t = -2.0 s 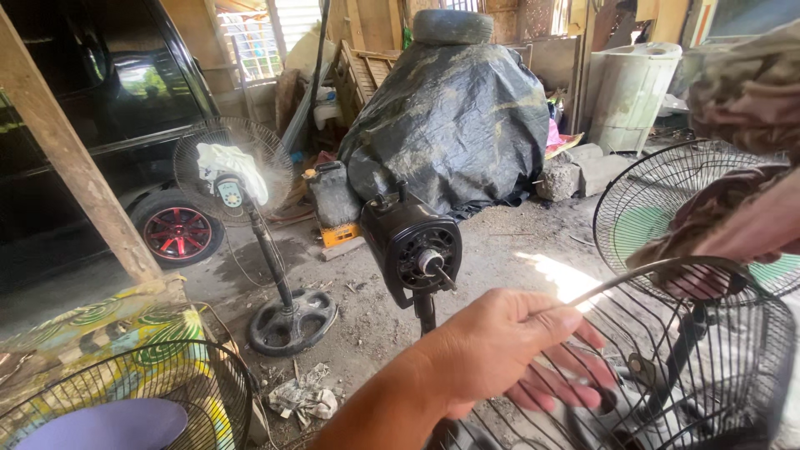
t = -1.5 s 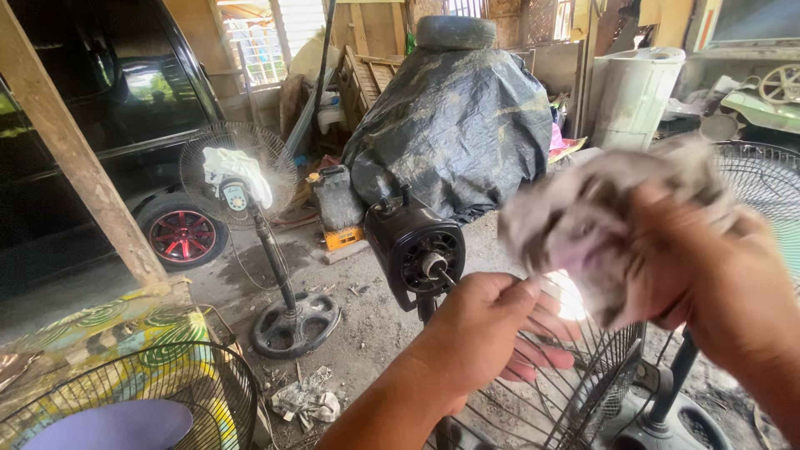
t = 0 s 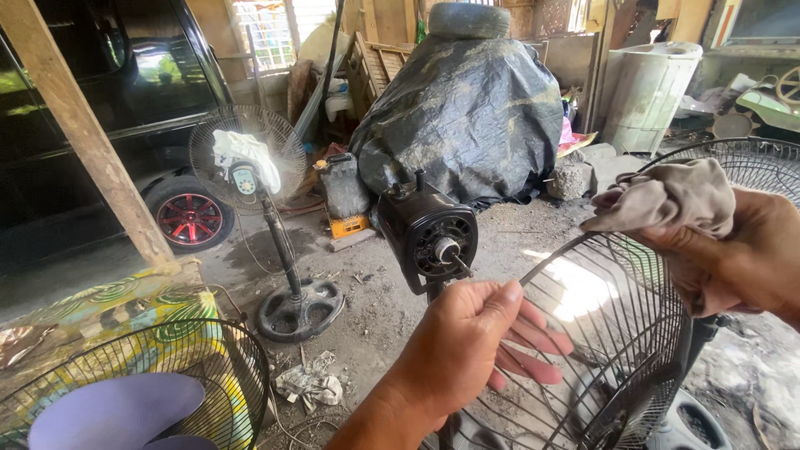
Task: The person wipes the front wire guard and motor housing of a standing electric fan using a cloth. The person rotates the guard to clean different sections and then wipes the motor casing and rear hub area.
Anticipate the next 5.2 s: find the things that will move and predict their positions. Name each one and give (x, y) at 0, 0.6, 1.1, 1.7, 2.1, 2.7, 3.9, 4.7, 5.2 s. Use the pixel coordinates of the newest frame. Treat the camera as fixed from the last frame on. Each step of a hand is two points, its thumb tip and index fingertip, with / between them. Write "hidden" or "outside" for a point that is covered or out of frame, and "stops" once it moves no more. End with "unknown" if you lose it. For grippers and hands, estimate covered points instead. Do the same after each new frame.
black wire fan guard: (594, 356) (582, 353) (592, 358) (626, 364) (589, 353) (549, 367) (535, 352) (536, 311) (552, 317)
pale purple cloth: (675, 212) (619, 232) (730, 218) (644, 247) (678, 195) (576, 244) (580, 238) (622, 231) (644, 218)
left hand: (514, 279)/(543, 330) (513, 293)/(534, 338) (460, 300)/(469, 353) (569, 349)/(560, 370) (543, 283)/(568, 314) (520, 279)/(542, 308) (506, 283)/(525, 311) (477, 255)/(505, 284) (479, 272)/(503, 306)
right hand: (663, 237)/(669, 239) (616, 276)/(618, 252) (660, 247)/(657, 250) (602, 256)/(610, 262) (628, 195)/(639, 195) (577, 261)/(554, 243) (589, 249)/(573, 228) (591, 239)/(585, 238) (609, 226)/(622, 220)

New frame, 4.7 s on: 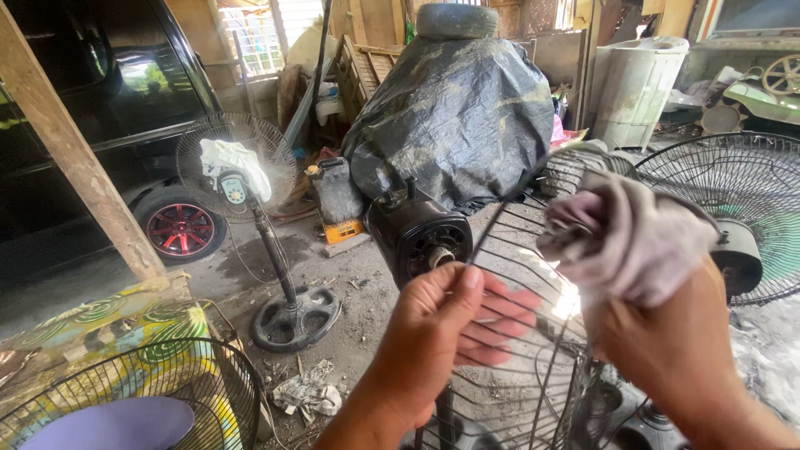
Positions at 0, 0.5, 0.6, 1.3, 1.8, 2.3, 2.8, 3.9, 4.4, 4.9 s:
black wire fan guard: (538, 325) (554, 331) (550, 331) (573, 355) (618, 363) (568, 387) (538, 383) (519, 331) (523, 332) (537, 373)
pale purple cloth: (625, 238) (647, 222) (656, 269) (677, 194) (667, 239) (574, 268) (578, 252) (599, 283) (623, 283) (603, 242)
left hand: (474, 267)/(504, 297) (477, 286)/(503, 320) (463, 282)/(491, 314) (481, 306)/(494, 351) (513, 354)/(518, 368) (547, 332)/(566, 339) (504, 305)/(534, 334) (421, 284)/(466, 295) (428, 286)/(473, 305) (449, 311)/(494, 345)
right hand: (593, 246)/(587, 245) (611, 231)/(624, 225) (621, 272)/(621, 269) (642, 227)/(643, 226) (590, 272)/(585, 260) (543, 297)/(525, 243) (558, 272)/(569, 253) (562, 292)/(578, 248) (577, 292)/(590, 250) (562, 264)/(591, 205)

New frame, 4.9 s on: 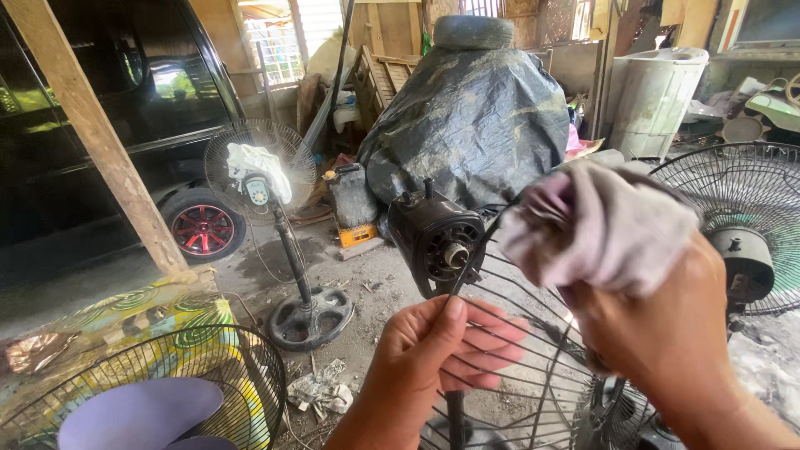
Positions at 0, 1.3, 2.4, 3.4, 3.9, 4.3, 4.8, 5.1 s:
black wire fan guard: (538, 350) (523, 333) (568, 371) (565, 339) (532, 311) (547, 309) (537, 325) (539, 351)
pale purple cloth: (598, 231) (610, 220) (640, 264) (660, 212) (606, 275) (635, 321) (612, 288) (527, 262)
left hand: (457, 294)/(499, 327) (430, 293)/(472, 326) (477, 348)/(495, 371) (500, 280)/(537, 323) (451, 268)/(494, 296) (464, 274)/(505, 300) (474, 286)/(513, 313) (491, 302)/(521, 328)
right hand: (560, 251)/(586, 197) (567, 243)/(589, 203) (581, 296)/(571, 289) (621, 164)/(609, 168) (595, 254)/(584, 244) (599, 304)/(606, 294) (602, 279)/(613, 255) (509, 270)/(530, 242)

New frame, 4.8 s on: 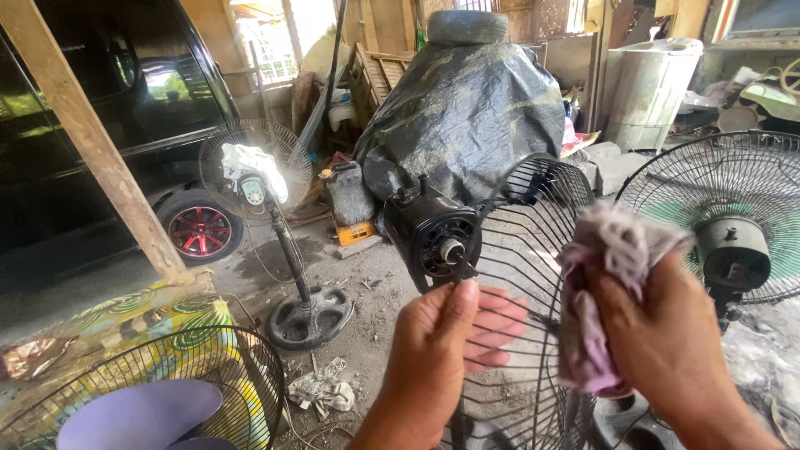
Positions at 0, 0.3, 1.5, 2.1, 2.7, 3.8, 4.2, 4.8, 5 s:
black wire fan guard: (531, 319) (534, 345) (532, 309) (539, 320) (581, 354) (524, 344) (541, 325) (497, 303) (504, 294)
pale purple cloth: (606, 281) (520, 257) (609, 222) (625, 228) (663, 251) (533, 284) (606, 252) (550, 277) (570, 304)
left hand: (469, 281)/(508, 307) (486, 297)/(516, 323) (453, 276)/(493, 313) (473, 293)/(506, 334) (480, 331)/(509, 383) (489, 282)/(524, 299) (500, 290)/(543, 311) (438, 262)/(487, 272) (418, 251)/(478, 261)
right hand: (596, 273)/(606, 249) (503, 265)/(524, 236) (594, 224)/(596, 221) (612, 211)/(614, 213) (604, 208)/(607, 218) (528, 270)/(525, 247) (585, 184)/(607, 198) (536, 315)/(536, 269) (552, 332)/(558, 295)

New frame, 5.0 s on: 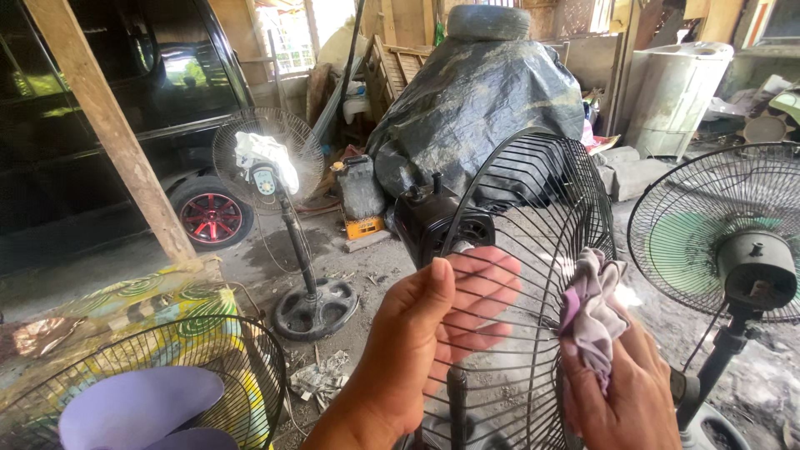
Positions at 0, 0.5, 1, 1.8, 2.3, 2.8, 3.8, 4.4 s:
black wire fan guard: (525, 300) (545, 328) (558, 318) (574, 341) (565, 311) (555, 334) (609, 365) (556, 365)
pale purple cloth: (591, 312) (601, 220) (639, 283) (656, 266) (659, 290) (596, 246) (685, 265) (610, 285)
left hand: (436, 251)/(498, 264) (488, 285)/(538, 298) (473, 282)/(528, 297) (498, 309)/(546, 335) (468, 284)/(522, 303) (490, 296)/(538, 322) (509, 364)/(523, 388) (539, 295)/(576, 303)
right hand: (571, 340)/(578, 302) (585, 233)/(580, 209) (635, 296)/(625, 273) (637, 174)/(633, 198) (637, 284)/(645, 253) (584, 265)/(585, 208) (618, 235)/(618, 242) (537, 210)/(546, 230)

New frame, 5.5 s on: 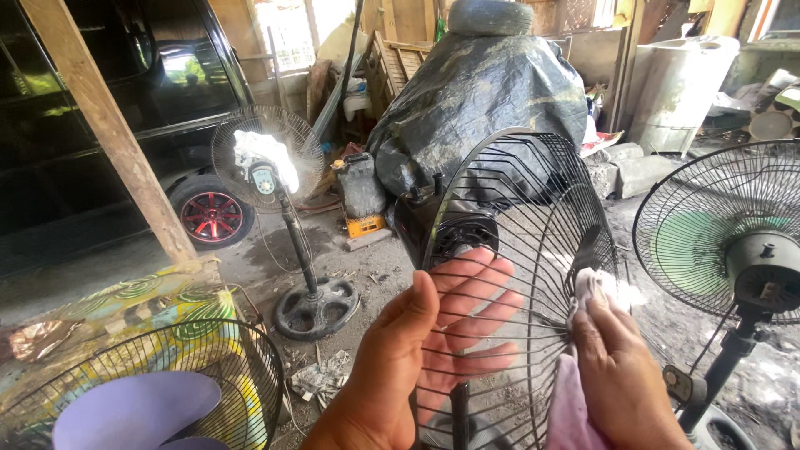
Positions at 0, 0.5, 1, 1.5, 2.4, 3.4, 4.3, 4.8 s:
black wire fan guard: (519, 300) (547, 329) (540, 313) (553, 307) (545, 288) (602, 353) (600, 420) (606, 350)
pale purple cloth: (585, 331) (567, 279) (585, 283) (612, 310) (624, 305) (700, 249) (612, 357) (699, 269)
left hand: (412, 267)/(481, 260) (469, 288)/(526, 309) (441, 287)/(510, 295) (445, 282)/(515, 290) (410, 278)/(484, 277) (476, 333)/(553, 365) (620, 407)/(603, 381) (542, 317)/(581, 362)
right hand: (576, 305)/(584, 277) (495, 243)/(479, 213) (578, 315)/(588, 270) (630, 290)/(638, 242) (624, 305)/(649, 270) (655, 188)/(632, 155) (558, 317)/(563, 279) (636, 209)/(628, 193)

